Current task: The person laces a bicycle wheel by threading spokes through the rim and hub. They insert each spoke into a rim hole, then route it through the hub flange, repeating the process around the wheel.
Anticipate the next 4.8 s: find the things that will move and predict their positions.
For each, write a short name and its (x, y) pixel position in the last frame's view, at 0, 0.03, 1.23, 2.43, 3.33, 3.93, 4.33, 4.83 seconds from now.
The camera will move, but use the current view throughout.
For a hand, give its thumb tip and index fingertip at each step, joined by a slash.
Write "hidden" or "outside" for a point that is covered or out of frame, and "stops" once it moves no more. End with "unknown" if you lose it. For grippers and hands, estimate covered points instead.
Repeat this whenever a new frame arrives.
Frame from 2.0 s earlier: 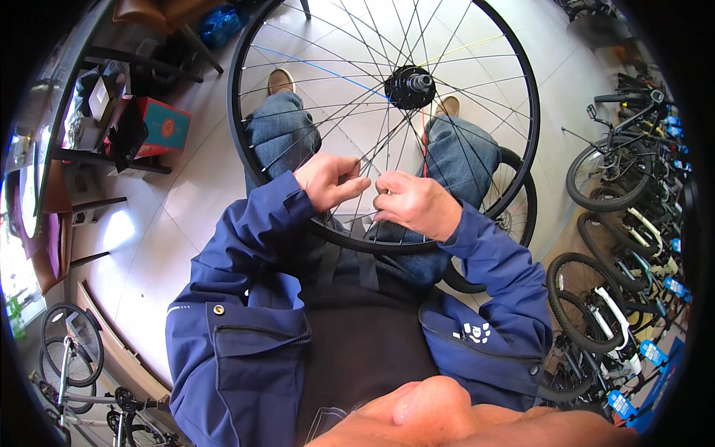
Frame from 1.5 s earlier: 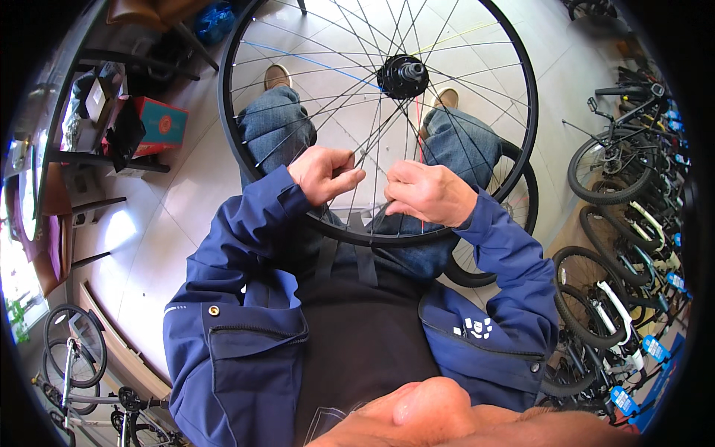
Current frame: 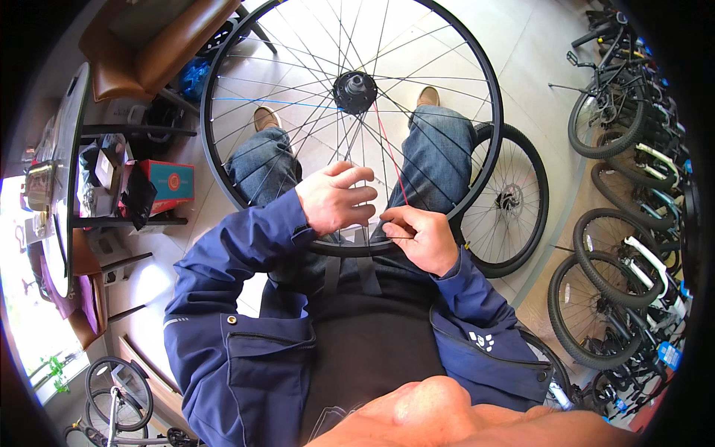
thin black spoke: (379, 221) (380, 221) (428, 190) (406, 169) (398, 156) stops
left hand: (356, 222)/(369, 210) (358, 222)/(367, 209) (386, 217)/(390, 197) (377, 163)/(362, 140) (380, 151)/(368, 126) (382, 147)/(375, 121) (378, 182)/(384, 157) (392, 188)/(391, 180)
right hand: (386, 227)/(386, 217) (389, 223)/(388, 214) (436, 194)/(434, 183) (414, 185)/(405, 177) (401, 174)/(387, 168) (392, 173)/(389, 179) (392, 165)/(385, 169) (394, 166)/(388, 166)

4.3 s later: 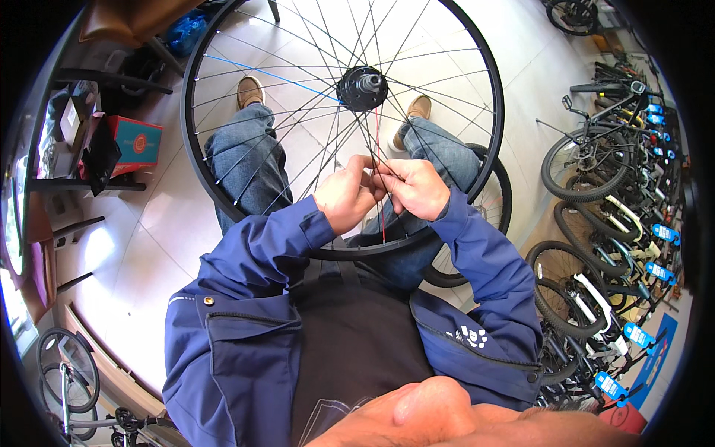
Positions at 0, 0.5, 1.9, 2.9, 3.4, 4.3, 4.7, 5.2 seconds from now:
thin black spoke: (389, 170) (383, 169) (383, 194) (386, 188) (386, 182) (402, 169) (424, 169) (435, 165)
left hand: (362, 191)/(372, 167) (374, 199)/(373, 190) (372, 167)/(382, 164) (378, 168)/(383, 164) (378, 162)/(386, 167) (384, 170)/(390, 160) (387, 169)/(394, 159) (369, 191)/(371, 158)
right hand: (380, 177)/(371, 178) (381, 178)/(374, 175) (378, 222)/(388, 213) (399, 203)/(397, 195) (386, 195)/(386, 182) (409, 159)/(412, 160) (426, 180)/(429, 174) (441, 174)/(445, 171)

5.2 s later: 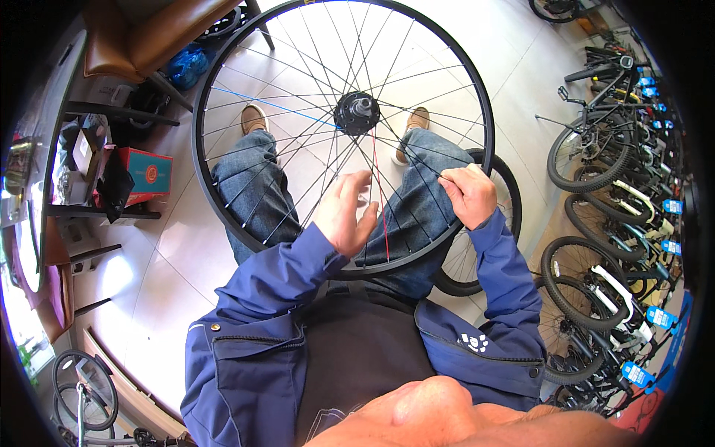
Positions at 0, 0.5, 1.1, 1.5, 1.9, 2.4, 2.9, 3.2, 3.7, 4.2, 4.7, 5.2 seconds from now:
thin black spoke: (433, 172) (432, 185) (428, 183) (427, 185) (426, 187) (427, 186) (426, 182) (425, 182) (428, 183) (428, 178) (400, 203) (400, 191)
left hand: (371, 204)/(369, 171) (331, 187)/(321, 168) (333, 196)/(338, 164) (341, 193)/(348, 173) (345, 208)/(347, 202) (358, 198)/(366, 197) (368, 187)/(373, 185) (360, 193)/(365, 192) (370, 196)/(377, 185) (380, 198)/(383, 186) (391, 188)/(389, 175) (399, 182)/(395, 177)
right hand: (441, 181)/(444, 177) (441, 190)/(446, 187) (437, 189)/(443, 186) (437, 188)/(442, 185) (436, 189)/(441, 184) (435, 188)/(440, 183) (434, 188)/(438, 183) (434, 188)/(438, 184) (435, 189)/(440, 184) (439, 189)/(442, 180) (398, 209)/(393, 205) (405, 197)/(405, 197)

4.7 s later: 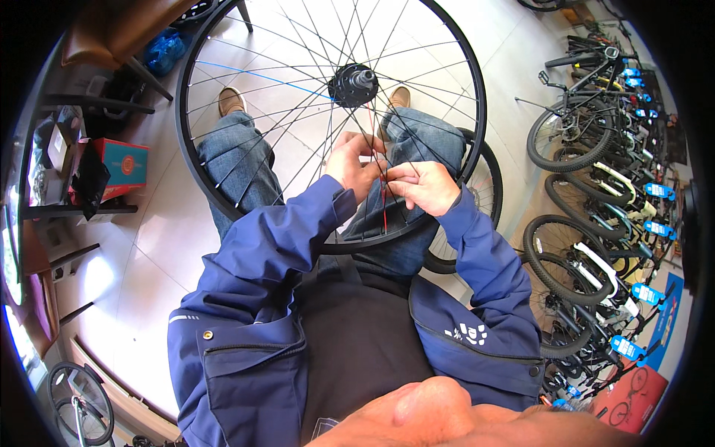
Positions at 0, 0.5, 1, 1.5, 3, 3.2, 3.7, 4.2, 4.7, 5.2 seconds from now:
black bicycle wheel with colored spokes: (353, 86) (353, 82) (350, 84) (347, 86) (352, 96) (353, 98) (351, 97) (355, 104) stops
thin black spoke: (391, 179) (390, 167) (394, 165) (397, 171) (407, 138) (409, 137) (411, 127) (441, 112) (428, 140) (433, 144)
left hand: (381, 164)/(379, 151) (390, 157)/(385, 153) (386, 165)/(383, 159) (384, 165)/(384, 156) (380, 180)/(388, 163) (379, 181)/(389, 165) (381, 182)/(387, 167) (381, 188)/(386, 174) stops
right hand: (389, 184)/(383, 181) (396, 172)/(396, 172) (402, 166)/(399, 164) (401, 180)/(410, 174) (411, 148)/(415, 141) (412, 146)/(417, 139) (412, 141)/(421, 134) (426, 120)/(427, 114) (429, 142)/(433, 133) (447, 153)/(447, 145)

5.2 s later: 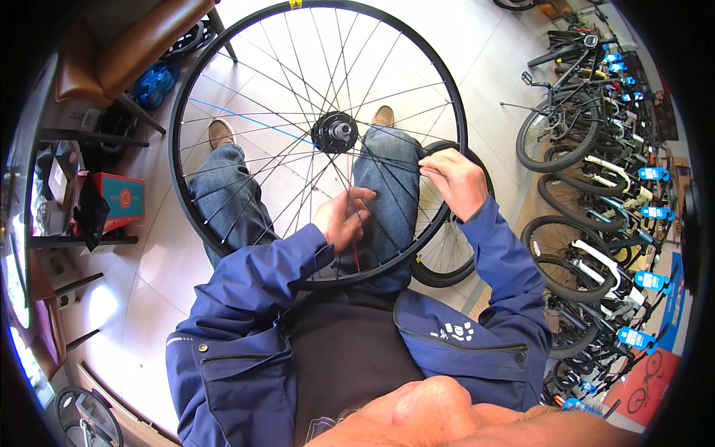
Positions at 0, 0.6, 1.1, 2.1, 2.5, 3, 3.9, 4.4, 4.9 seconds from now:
black bicycle wheel with colored spokes: (335, 133) (332, 131) (321, 100) (320, 112) (323, 113) (324, 112) (324, 111) (328, 114) (330, 114)
thin black spoke: (411, 163) (405, 192) (364, 189) (360, 207) (368, 206) (375, 203) (397, 207) (392, 200) (392, 194)
left hand: (363, 215)/(369, 198) (350, 215)/(367, 198) (300, 177)/(311, 183) (293, 174)/(310, 155) (360, 219)/(368, 205) (361, 203)/(368, 191) (348, 208)/(362, 200) (352, 211)/(364, 207) (353, 211)/(362, 207)
right hand: (426, 171)/(425, 163) (416, 202)/(419, 193) (368, 208)/(371, 202) (366, 229)/(364, 225) (373, 218)/(369, 224) (390, 214)/(380, 217) (406, 221)/(399, 214) (410, 231)/(397, 221) (403, 219)/(398, 209)

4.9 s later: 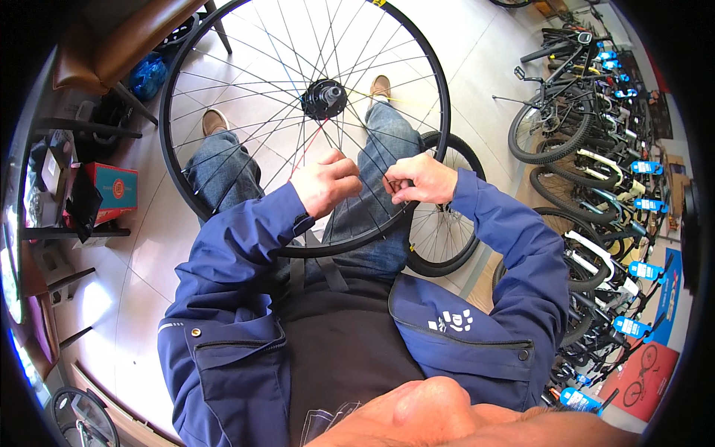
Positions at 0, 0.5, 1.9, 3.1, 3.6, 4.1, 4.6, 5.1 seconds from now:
black bicycle wheel with colored spokes: (324, 99) (321, 102) (328, 97) (312, 89) (322, 103) (321, 107) (325, 107) (330, 107)
thin black spoke: (385, 179) (380, 173) (436, 159) (384, 134) (386, 152) (392, 142) (404, 149) (375, 208)
left hand: (347, 194)/(356, 190) (346, 197)/(352, 191) (359, 196)/(361, 190) (347, 191)/(351, 184) (347, 199)/(353, 192) (347, 204)/(353, 197) (347, 203)/(354, 199) (348, 210)/(360, 203)
right hand: (396, 203)/(392, 193) (389, 198)/(386, 188) (402, 187)/(399, 174) (385, 141)/(384, 141) (383, 156)/(388, 165) (388, 142)/(392, 154) (418, 145)/(412, 150) (388, 225)/(386, 217)

